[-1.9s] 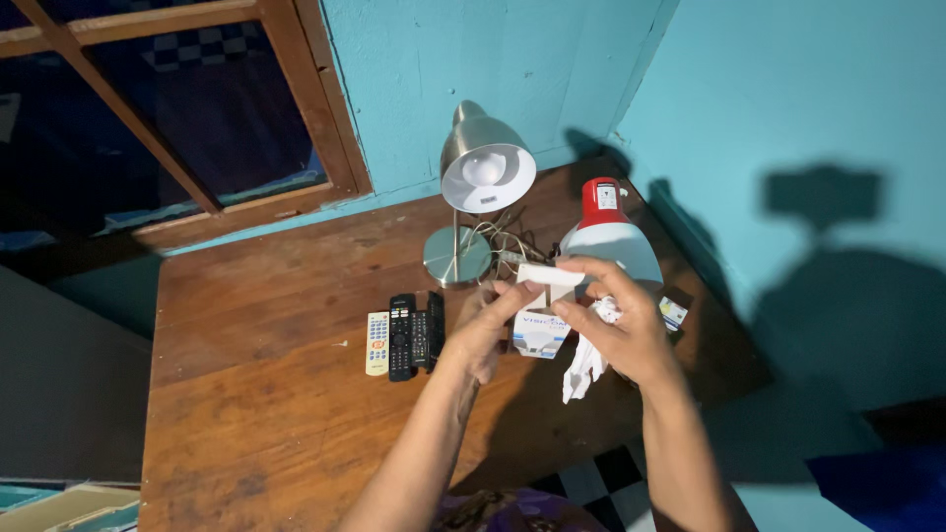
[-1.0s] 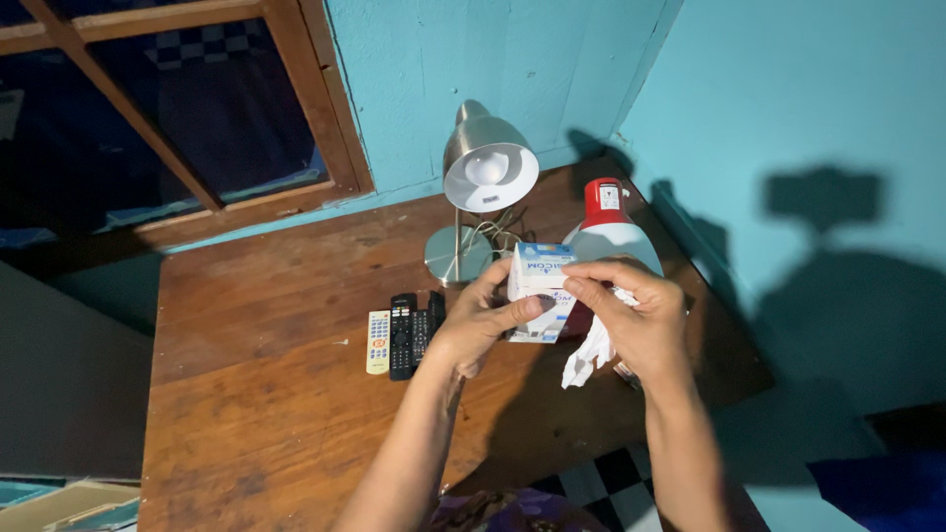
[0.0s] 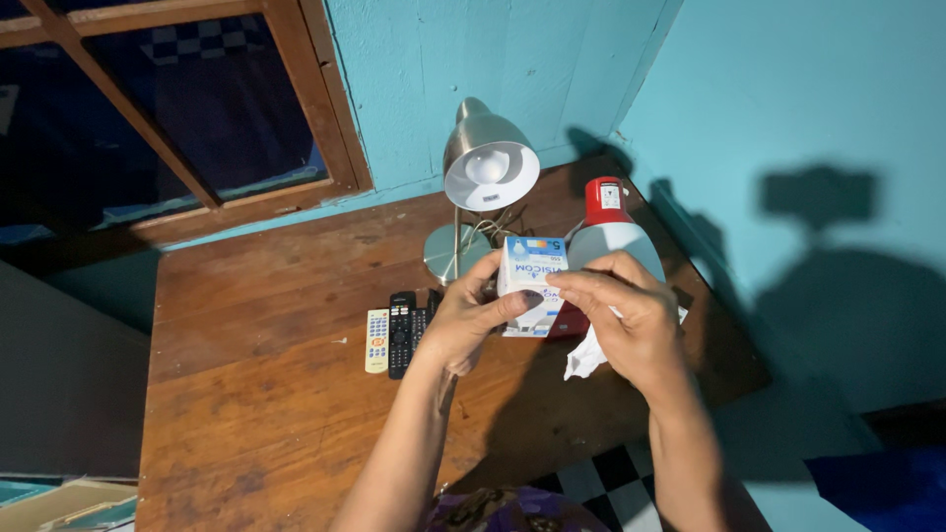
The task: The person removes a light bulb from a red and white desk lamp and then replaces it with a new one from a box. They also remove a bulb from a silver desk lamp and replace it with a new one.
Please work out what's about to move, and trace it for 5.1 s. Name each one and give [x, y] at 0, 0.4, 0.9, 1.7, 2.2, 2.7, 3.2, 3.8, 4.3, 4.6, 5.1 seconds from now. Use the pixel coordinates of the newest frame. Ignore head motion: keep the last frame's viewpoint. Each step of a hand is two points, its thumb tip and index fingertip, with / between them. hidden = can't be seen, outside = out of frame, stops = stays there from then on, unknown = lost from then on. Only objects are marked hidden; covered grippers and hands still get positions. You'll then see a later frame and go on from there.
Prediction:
blue and white light bulb box: [532, 285] [521, 284] [496, 281] [554, 262] [766, 226] [734, 321] [688, 362] [707, 358] stops
white tissue: [585, 355] [580, 361] [486, 260] [630, 260] [779, 282] [727, 365] [673, 400] [702, 269] [598, 229] [606, 245] [566, 222]
red and white desk lamp: [610, 241] [610, 241] [610, 241] [610, 241] [610, 241] [611, 255] [601, 263] [596, 271] [569, 271] [562, 275] [555, 292]
left hand: [526, 299]/[523, 252] [514, 287]/[516, 259] [508, 301]/[507, 263] [504, 249]/[532, 228] [648, 267]/[627, 196] [585, 279]/[553, 246] [595, 257]/[557, 235] [596, 253]/[570, 237] [560, 242]/[551, 242] [554, 245]/[552, 243] [545, 268]/[549, 262]
right hand: [567, 293]/[556, 274] [552, 306]/[542, 288] [511, 316]/[492, 278] [666, 276]/[651, 260] [706, 265]/[793, 198] [716, 330]/[758, 314] [666, 365]/[702, 351] [708, 274]/[722, 250] [613, 237]/[600, 228] [611, 247]/[609, 235] [564, 222]/[563, 209]

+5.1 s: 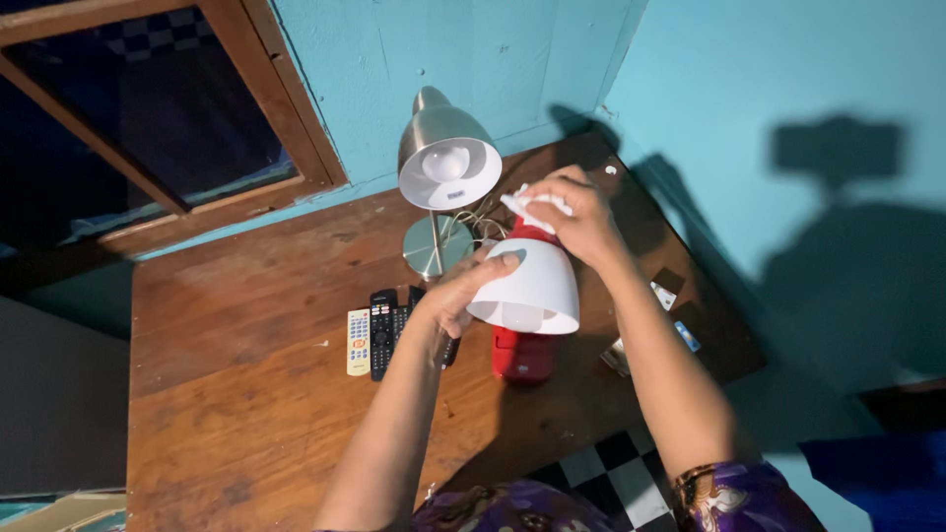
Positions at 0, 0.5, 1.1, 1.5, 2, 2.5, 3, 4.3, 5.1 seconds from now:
white tissue: [534, 207] [562, 258] hidden hidden hidden hidden hidden [587, 291] [602, 303]
red and white desk lamp: [526, 281] [515, 277] [519, 303] [516, 311] [548, 292] [550, 305] [582, 293] [671, 141] [677, 138]
left hand: [510, 258]/[520, 249] [488, 253]/[502, 248] [497, 282]/[516, 265] [495, 292]/[511, 271] [533, 272]/[529, 262] [537, 297]/[532, 278] [556, 271]/[561, 258] [542, 294]/[538, 291] [530, 315]/[556, 282]
right hand: [531, 207]/[529, 193] [570, 251]/[566, 245] [519, 303]/[511, 301] [518, 293]/[512, 292] [510, 287]/[512, 287] [521, 297]/[527, 301] [535, 286]/[545, 292] [565, 225]/[572, 229] [585, 226]/[581, 237]

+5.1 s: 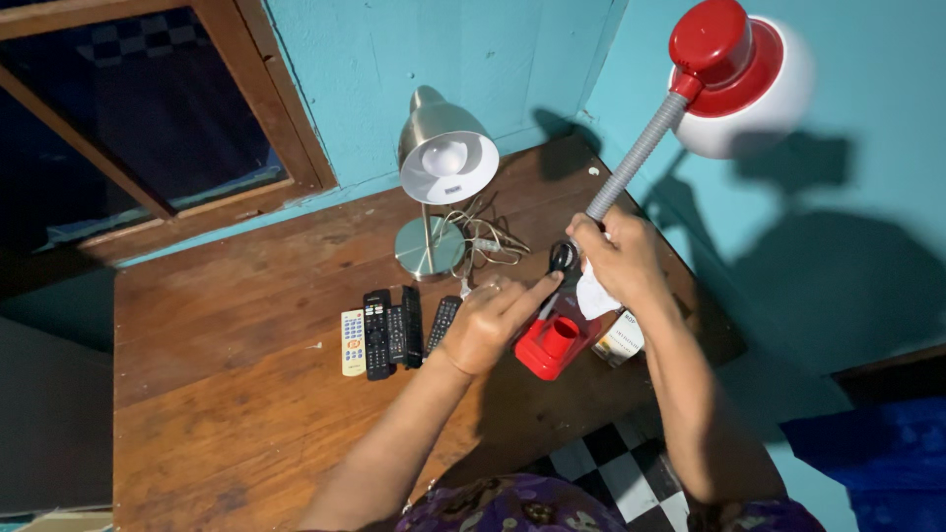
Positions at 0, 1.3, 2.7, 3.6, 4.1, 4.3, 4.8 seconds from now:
white tissue: [594, 294] [567, 302] [525, 336] [526, 371] [523, 361] [521, 364] [536, 355]
red and white desk lamp: [665, 133] [683, 166] [584, 228] [597, 224] [613, 222] stops
black power cord: [560, 262] [542, 269] [505, 312] [502, 305] [500, 309] stops
left hand: [527, 307]/[553, 274] [535, 282]/[521, 276] [515, 318]/[510, 306] [523, 313]/[515, 302] [522, 316]/[515, 305] [518, 320]/[516, 304] [513, 323]/[504, 315]
right hand: [576, 220]/[573, 231] [564, 235]/[572, 244] [512, 306]/[513, 297] [511, 325]/[503, 331] [522, 325]/[516, 328] [520, 314]/[515, 321] [516, 322]/[503, 315]

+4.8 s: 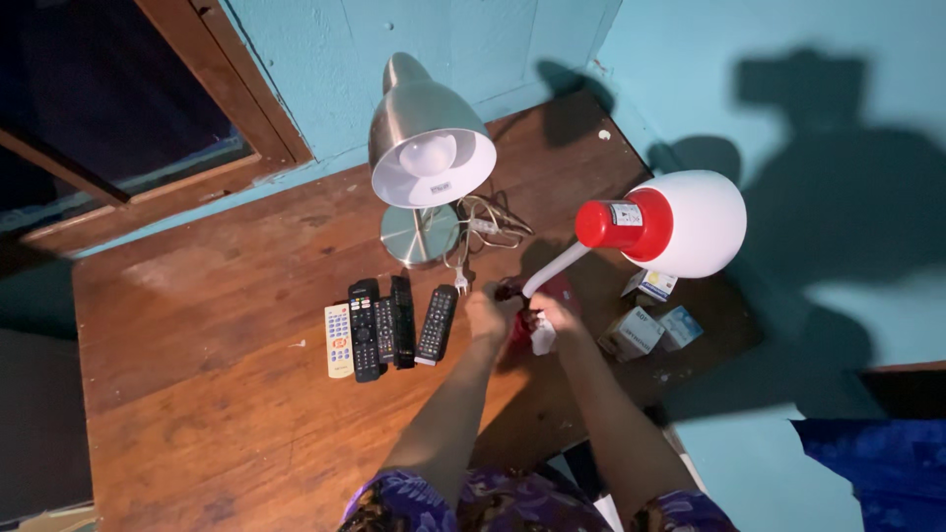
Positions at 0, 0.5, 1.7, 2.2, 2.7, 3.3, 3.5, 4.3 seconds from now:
white tissue: [541, 335] [593, 354] [582, 356] [568, 379] [600, 293] [667, 351] [695, 306] [632, 332]
black power cord: [507, 293] [478, 285] [512, 298] [494, 298] [516, 284] [557, 230] [572, 221] [535, 187]
left hand: [516, 301]/[507, 292] [495, 293]/[484, 298] [488, 266]/[485, 243] [465, 248]/[468, 231] [516, 261]/[537, 256] [501, 233]/[526, 234] [537, 276]/[555, 269] [466, 262]/[479, 203]
right hand: [519, 301]/[506, 294] [563, 308]/[563, 301] [551, 303]/[558, 290] [542, 354]/[527, 351] [568, 220]/[551, 200] [672, 241]/[647, 247] [734, 185]/[706, 199] [587, 226]/[573, 238]

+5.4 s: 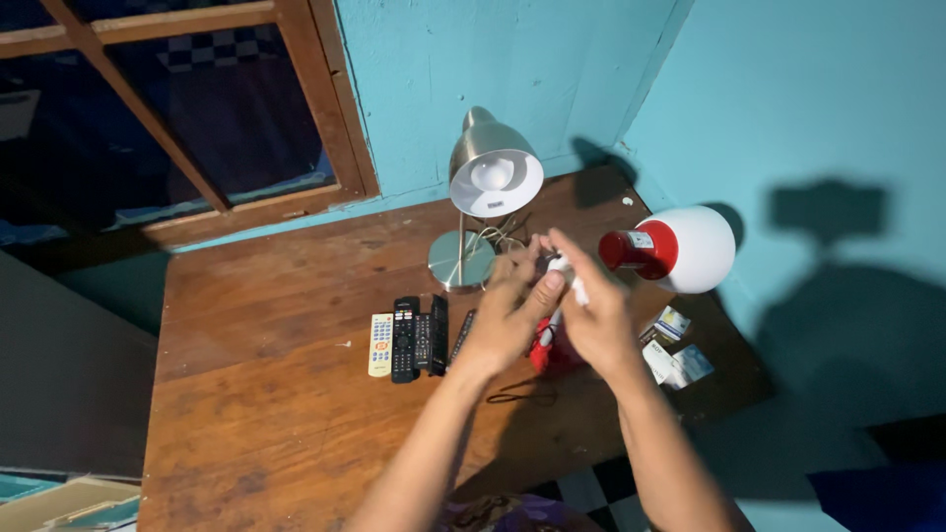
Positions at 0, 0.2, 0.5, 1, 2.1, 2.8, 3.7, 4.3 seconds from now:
white tissue: [568, 279] [551, 291] [561, 279] [575, 263] [529, 362] [538, 372] [523, 333] [560, 300]
black power cord: [535, 355] [522, 347] [531, 316] [544, 264] [505, 322] [498, 345] [487, 301] [571, 397]
left hand: [552, 276]/[544, 243] [529, 273]/[544, 271] [513, 269]/[523, 261] [543, 273]/[554, 263] [458, 221]/[493, 232] [491, 265]/[502, 254] [431, 245]/[434, 270] [460, 277]/[403, 256]
right hand: [565, 284]/[559, 232] [542, 297]/[539, 247] [566, 282]/[568, 260] [568, 271]/[557, 255] [534, 372]/[529, 359] [538, 379]/[523, 371] [520, 325]/[520, 349] [556, 293]/[558, 313]

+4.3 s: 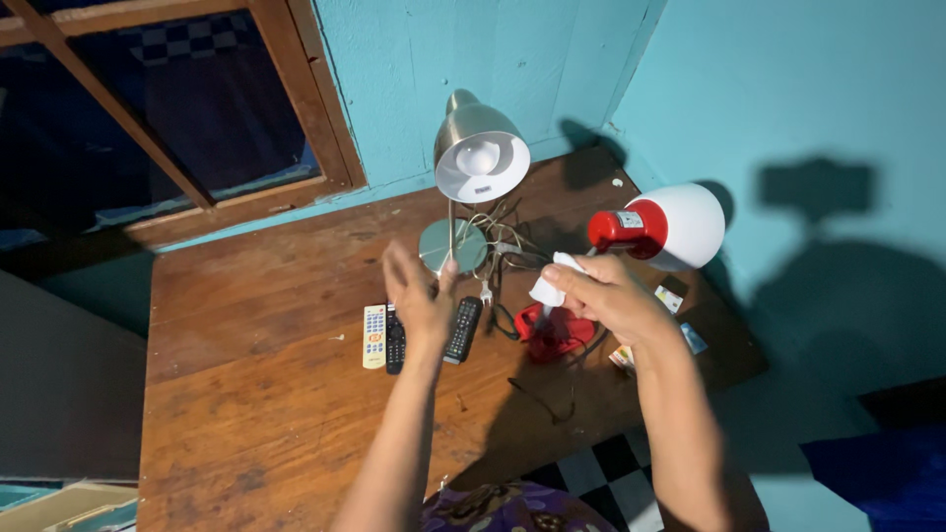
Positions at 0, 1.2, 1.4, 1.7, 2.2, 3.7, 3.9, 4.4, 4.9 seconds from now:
white tissue: [556, 281] [563, 295] [536, 274] [523, 290] [544, 321] [529, 326] [513, 344] [555, 318] [621, 218]
black power cord: [569, 377] [534, 245] [505, 318] [467, 276] [485, 275] [496, 341] [489, 340] [524, 281] [592, 269]
left hand: [453, 261]/[395, 241] [390, 251]/[390, 279] [532, 294]/[534, 280] [503, 257]/[529, 261] [460, 239]/[484, 263] [522, 304]/[523, 320] [520, 307]/[521, 322] [548, 276]/[533, 301] [605, 285]/[593, 309]
right hand: [551, 273]/[554, 293] [575, 274]/[574, 298] [539, 270]/[527, 284] [517, 283]/[524, 304] [546, 320]/[540, 326] [539, 335]/[532, 317] [533, 332]/[526, 315] [544, 317]/[553, 317] [621, 235]/[623, 205]

